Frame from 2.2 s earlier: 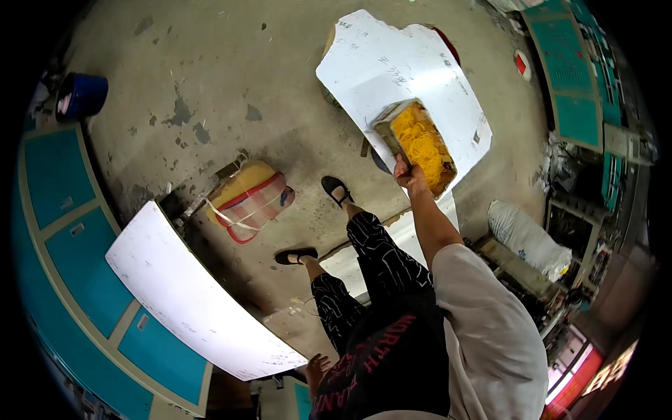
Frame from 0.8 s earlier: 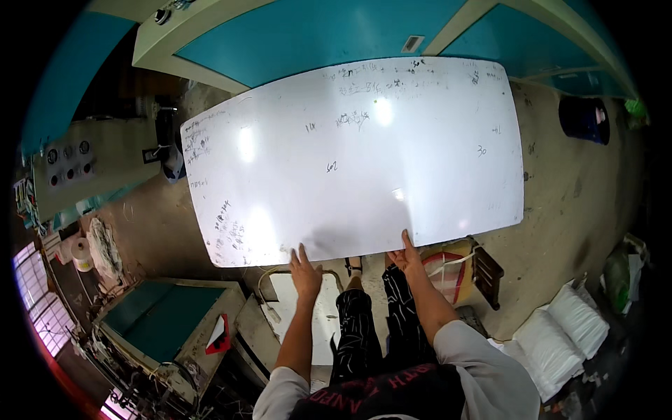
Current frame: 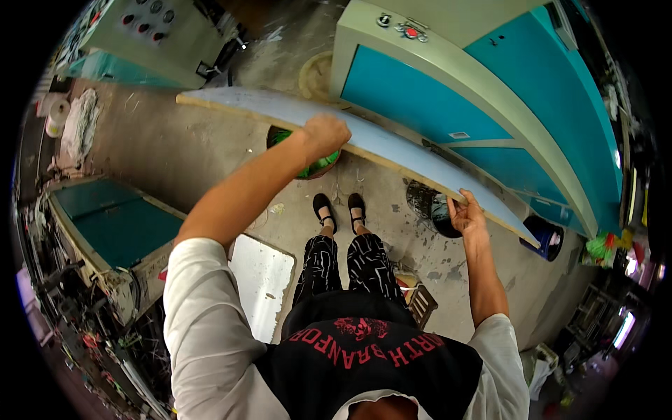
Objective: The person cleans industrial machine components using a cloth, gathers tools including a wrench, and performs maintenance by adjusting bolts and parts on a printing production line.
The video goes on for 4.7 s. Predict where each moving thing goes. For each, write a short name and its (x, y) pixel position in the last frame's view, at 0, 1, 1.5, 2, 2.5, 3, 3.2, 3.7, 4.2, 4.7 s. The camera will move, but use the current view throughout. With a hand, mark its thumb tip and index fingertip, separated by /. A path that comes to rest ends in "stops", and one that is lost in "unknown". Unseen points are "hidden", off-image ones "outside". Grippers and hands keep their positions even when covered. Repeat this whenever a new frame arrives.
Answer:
large white scribbled board: (368, 140) (364, 171) (309, 311) (259, 355) (224, 344) (206, 326) (201, 328) (195, 308) (193, 295) (193, 295)
left hand: (329, 140)/(329, 139) (206, 254)/(208, 242) (260, 396)/(261, 394) (247, 388)/(249, 387) (222, 374)/(223, 372) (210, 357)/(211, 357) (205, 354)/(206, 353) (233, 369)/(229, 363) (236, 336)/(234, 330) (263, 201)/(262, 198)
right hand: (459, 187)/(455, 191) (470, 173)/(451, 184) (425, 246)/(417, 249) (291, 303)/(298, 305) (228, 313)/(236, 312) (204, 318)/(207, 319) (194, 316)/(197, 316) (196, 321)/(200, 321) (302, 278)/(303, 282) (390, 231)/(385, 231)

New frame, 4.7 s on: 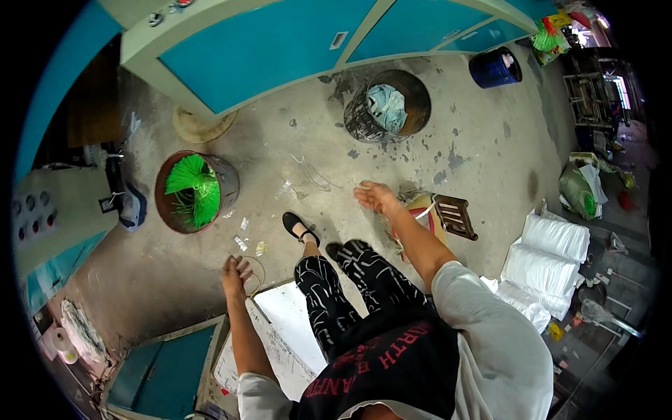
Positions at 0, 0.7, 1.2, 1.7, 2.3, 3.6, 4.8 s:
red-rimmed bucket of green strips: (196, 190) (196, 215) (293, 346) (316, 376) (315, 375) hidden hidden
black metal bucket of rags: (387, 107) (376, 115) (301, 212) (292, 327) (293, 335) hidden hidden
left hand: (232, 261)/(232, 258) (225, 233)/(224, 228) (334, 345)/(330, 340) (341, 360)/(338, 357) (359, 344)/(360, 339) (57, 276)/(56, 270) unknown
right hand: (361, 180)/(357, 183) (394, 127)/(385, 128) (348, 215)/(348, 215) (315, 320)/(314, 311) (335, 287)/(327, 278) (57, 241)/(60, 237) unknown

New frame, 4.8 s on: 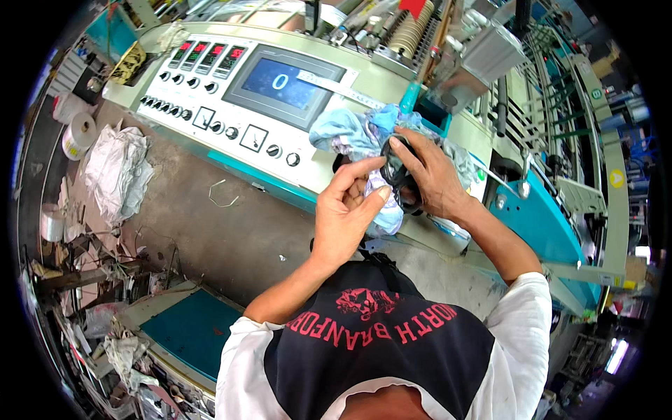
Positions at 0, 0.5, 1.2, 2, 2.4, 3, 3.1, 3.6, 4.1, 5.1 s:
black-handled scissors: (399, 173) (548, 117) (594, 287) hidden hidden (593, 246) (559, 231) (376, 157) (363, 149) hidden
bundle of blue and grey rags: (373, 147) (420, 156) (533, 218) (539, 222) (538, 225) (531, 201) (494, 181) (427, 158) (412, 161) (118, 127)
silver open-ended wrench: hidden hidden (403, 171) (410, 180) (414, 180) (284, 129) (281, 148) (291, 198) (254, 241) (105, 161)
left hand: (383, 191)/(376, 159) (390, 199)/(372, 133) (559, 271)/(570, 259) (397, 181)/(403, 174) (397, 179)/(401, 175) (299, 126)/(303, 124) (296, 155)/(302, 152) (293, 201)/(302, 192) (256, 241)/(263, 230) (110, 165)/(112, 154)
right hand: (409, 184)/(388, 140) (527, 119)/(545, 85) (565, 232)/(589, 210) (563, 230)/(588, 214) (558, 232)/(586, 213) (536, 229)/(583, 201) (504, 211)/(557, 173) (378, 179)/(379, 136) (355, 173)/(369, 129) (139, 162)/(138, 149)

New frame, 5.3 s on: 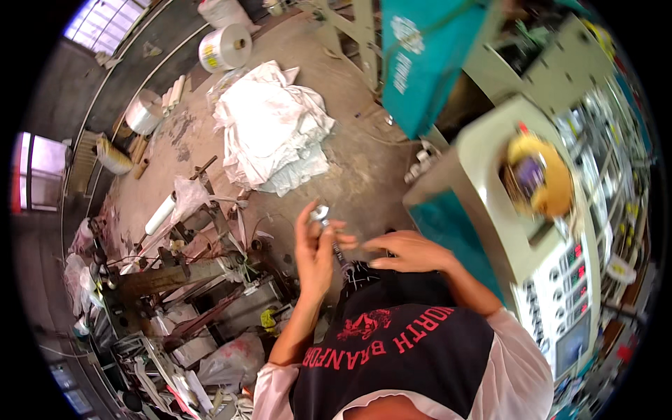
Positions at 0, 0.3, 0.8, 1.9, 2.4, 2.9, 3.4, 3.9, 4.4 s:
silver open-ended wrench: (332, 239) (246, 189) (244, 48) outside outside outside outside outside outside
left hand: (333, 227)/(320, 203) (229, 178)/(228, 176) (239, 43)/(236, 44) (217, 14)/(220, 16) (214, 11)/(215, 13) outside outside outside outside
right hand: (378, 266)/(367, 248) (271, 198)/(276, 200) (246, 55)/(245, 62) outside outside outside outside outside outside

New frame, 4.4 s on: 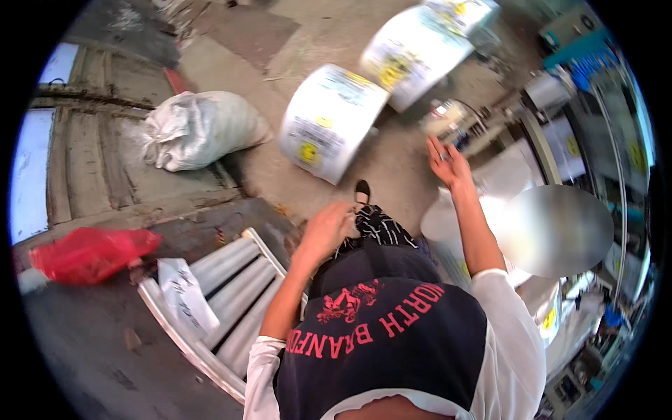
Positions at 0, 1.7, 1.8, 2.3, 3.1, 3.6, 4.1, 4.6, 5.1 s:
silver open-ended wrench: (445, 154) (441, 43) (444, 2) outside outside outside hidden hidden hidden
right hand: (445, 145)/(439, 146) (441, 43)/(433, 44) (438, 1)/(432, 1) outside outside outside unknown

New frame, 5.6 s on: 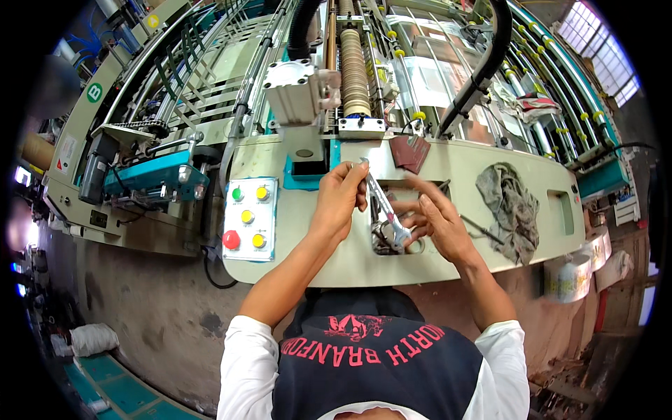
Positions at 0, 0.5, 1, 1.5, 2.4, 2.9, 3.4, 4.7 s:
silver open-ended wrench: (384, 205) (368, 149) (357, 150) (379, 142) (384, 128) (396, 98) (358, 111) (408, 151)
left hand: (365, 166)/(364, 179) (369, 139)/(375, 143) (344, 151)/(351, 150) (376, 148)/(384, 145) (386, 123)/(402, 126) (416, 190)/(419, 169) (388, 187)/(403, 146) (389, 216)/(396, 193)
right hand: (413, 200)/(398, 185) (363, 156)/(359, 168) (349, 155)/(341, 165) (378, 147)/(383, 163) (399, 140)/(400, 130) (410, 103)/(404, 96) (354, 123)/(366, 114) (408, 148)/(392, 175)

